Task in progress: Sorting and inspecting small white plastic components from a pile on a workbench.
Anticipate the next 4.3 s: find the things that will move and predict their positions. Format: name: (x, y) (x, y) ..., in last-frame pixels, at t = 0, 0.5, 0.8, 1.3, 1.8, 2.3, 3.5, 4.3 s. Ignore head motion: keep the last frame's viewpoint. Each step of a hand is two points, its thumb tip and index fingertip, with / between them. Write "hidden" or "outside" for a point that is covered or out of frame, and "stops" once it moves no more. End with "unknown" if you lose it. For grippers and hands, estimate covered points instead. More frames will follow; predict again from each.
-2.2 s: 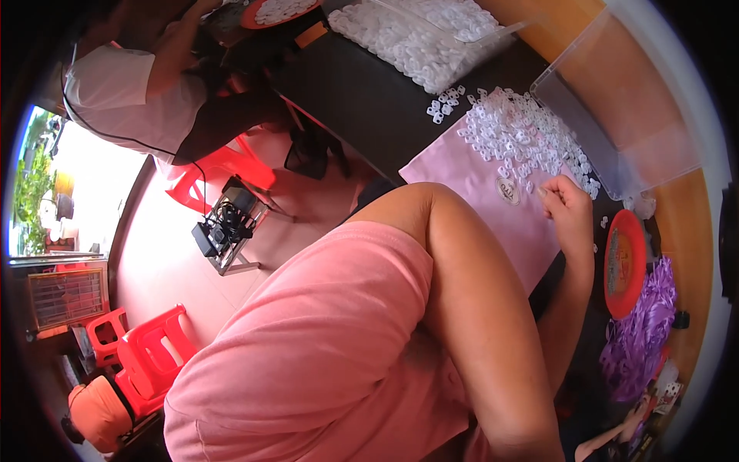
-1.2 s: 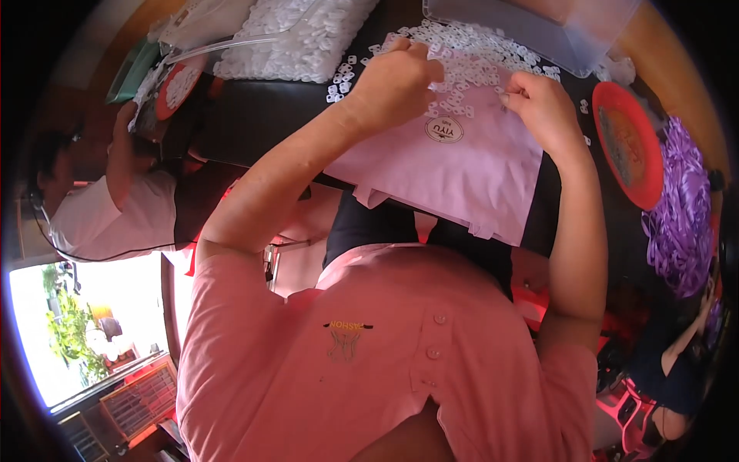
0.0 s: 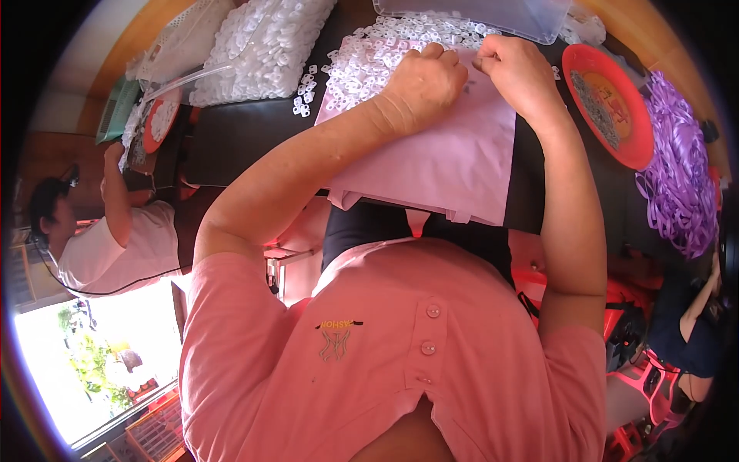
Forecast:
left hand: (449, 86)/(447, 81) (450, 83)/(447, 78) (444, 70)/(443, 65) (445, 31)/(451, 48) (455, 72)/(461, 68) (459, 62)/(456, 57) (438, 58)/(435, 47) (430, 54)/(429, 55)
right hand: (480, 61)/(488, 63) (485, 53)/(487, 55) (486, 54)/(486, 53) (470, 39)/(463, 30) (487, 38)/(485, 40) (485, 37)/(483, 38) (451, 55)/(448, 48) (452, 52)/(452, 46)

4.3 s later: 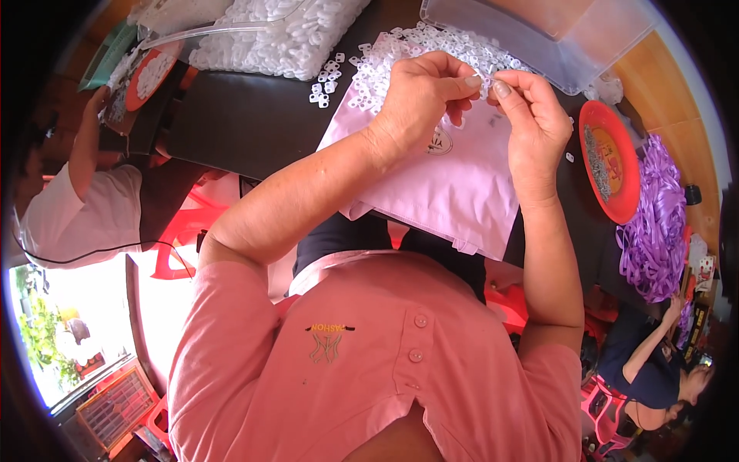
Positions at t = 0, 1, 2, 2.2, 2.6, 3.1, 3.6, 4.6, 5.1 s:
left hand: (476, 81)/(473, 81) (477, 86)/(472, 89) (475, 86)/(473, 85) (473, 91)/(469, 92) (466, 76)/(463, 81) (425, 40)/(431, 49) (419, 37)/(424, 42) (416, 36)/(423, 42) (453, 62)/(455, 70)
right hand: (498, 86)/(499, 80) (493, 89)/(495, 86) (494, 89)/(494, 85) (487, 94)/(486, 91) (491, 82)/(489, 77) (554, 71)/(552, 65) (487, 61)/(487, 43) (500, 101)/(496, 90) (502, 111)/(497, 103)

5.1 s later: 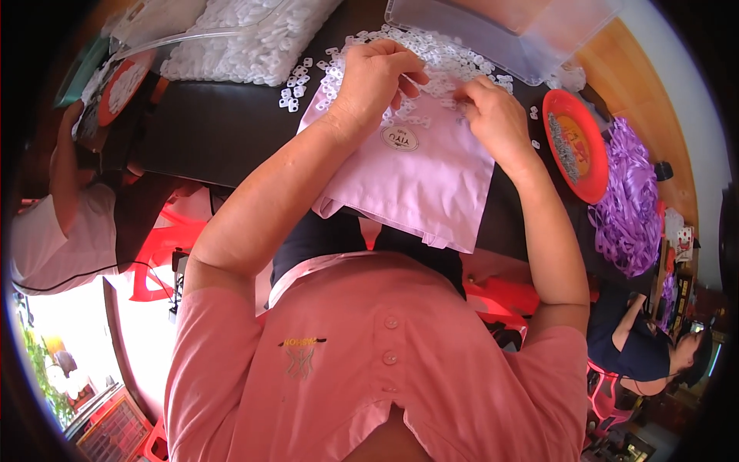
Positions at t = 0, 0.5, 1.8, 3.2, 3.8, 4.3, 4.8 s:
small white plastic insert: hidden hidden (494, 79) (464, 79) stops
left hand: (416, 60)/(418, 68) (414, 61)/(418, 70) (418, 59)/(418, 67) (426, 66)/(426, 74) (435, 71)/(432, 79) (437, 75)/(434, 82) (450, 87)/(446, 80)
right hand: (466, 104)/(460, 98) (534, 89)/(531, 84) (497, 85)/(504, 80) (463, 83)/(464, 82) (465, 73)/(455, 78) (464, 75)/(456, 80) (467, 77)/(460, 84)

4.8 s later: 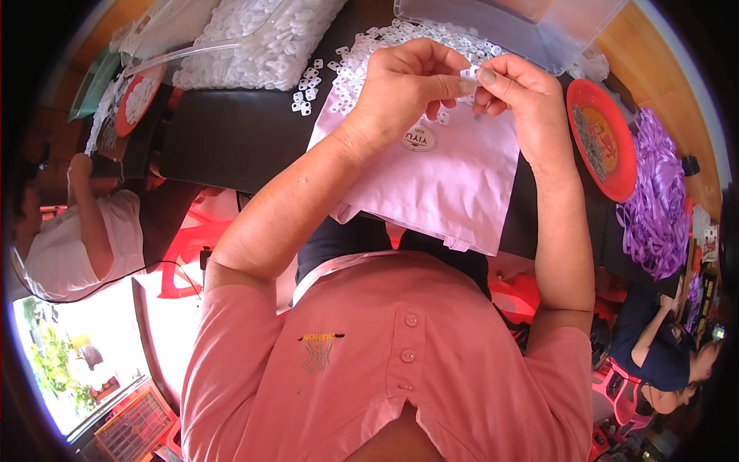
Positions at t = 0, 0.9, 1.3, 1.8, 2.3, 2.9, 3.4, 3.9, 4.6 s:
small white plastic shell: (469, 74) (469, 97) (470, 104) (465, 101) (467, 77) outside hidden hidden hidden
small white plastic insert: (476, 72) (475, 99) (475, 105) (470, 103) (473, 78) outside hidden hidden hidden
left hand: (466, 83)/(462, 75) (483, 124)/(476, 91) (484, 129)/(474, 101) (483, 117)/(472, 100) (470, 91)/(460, 66) outside (485, 149)/(492, 141) (489, 152)/(490, 144) (469, 64)/(471, 64)
right hand: (484, 71)/(478, 79) (483, 90)/(475, 105) (486, 95)/(475, 112) (488, 94)/(474, 111) (484, 77)/(475, 88) (508, 97)/(501, 87) (549, 115)/(545, 111) (489, 50)/(488, 45) (493, 52)/(490, 45)

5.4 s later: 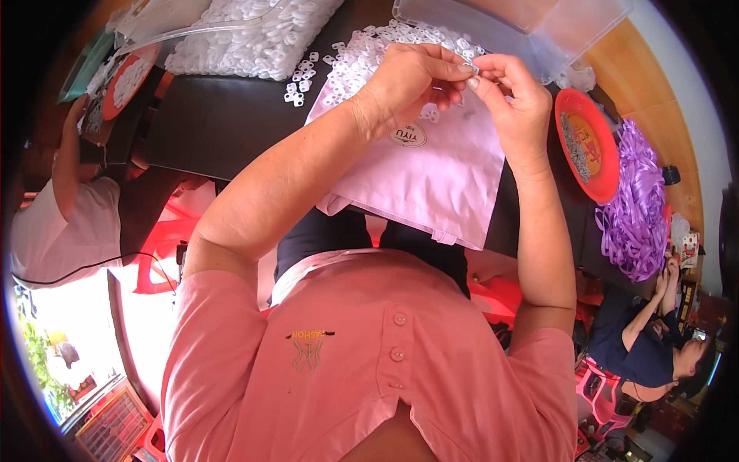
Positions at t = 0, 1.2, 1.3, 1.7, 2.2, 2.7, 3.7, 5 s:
small white plastic shell: (472, 68) (474, 69) (465, 63) (461, 58) (459, 63) stops
left hand: (466, 67)/(468, 73) (455, 64)/(458, 78) (449, 57)/(451, 68) (448, 56)/(454, 60) (448, 64)/(453, 64) stops
right hand: (478, 78)/(482, 64) (474, 78)/(478, 79) (477, 84)/(480, 83) (479, 111)/(480, 103) (486, 112)/(481, 106) (487, 105)/(478, 98) (490, 104)/(479, 97) (477, 103)/(477, 100)

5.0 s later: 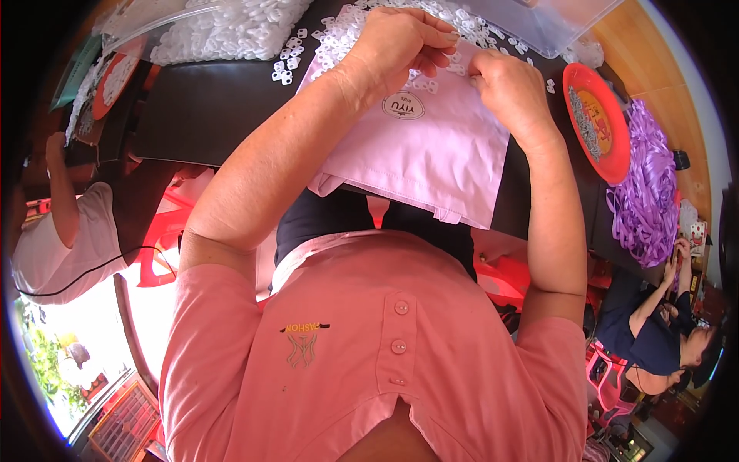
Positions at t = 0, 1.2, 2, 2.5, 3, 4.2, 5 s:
small white plastic shell: (456, 36) (465, 42) stops
left hand: (447, 35)/(450, 37) (460, 43)/(460, 42) (463, 48)/(462, 45) (464, 49)/(462, 47) (463, 50)/(462, 47) (458, 47)/(452, 43) (460, 47)/(457, 50)
right hand: (479, 75)/(480, 72) (483, 49)/(475, 38) (481, 52)/(477, 41) (482, 55)/(478, 42) (480, 55)/(477, 43) (474, 48)/(472, 33) (480, 50)/(478, 46)

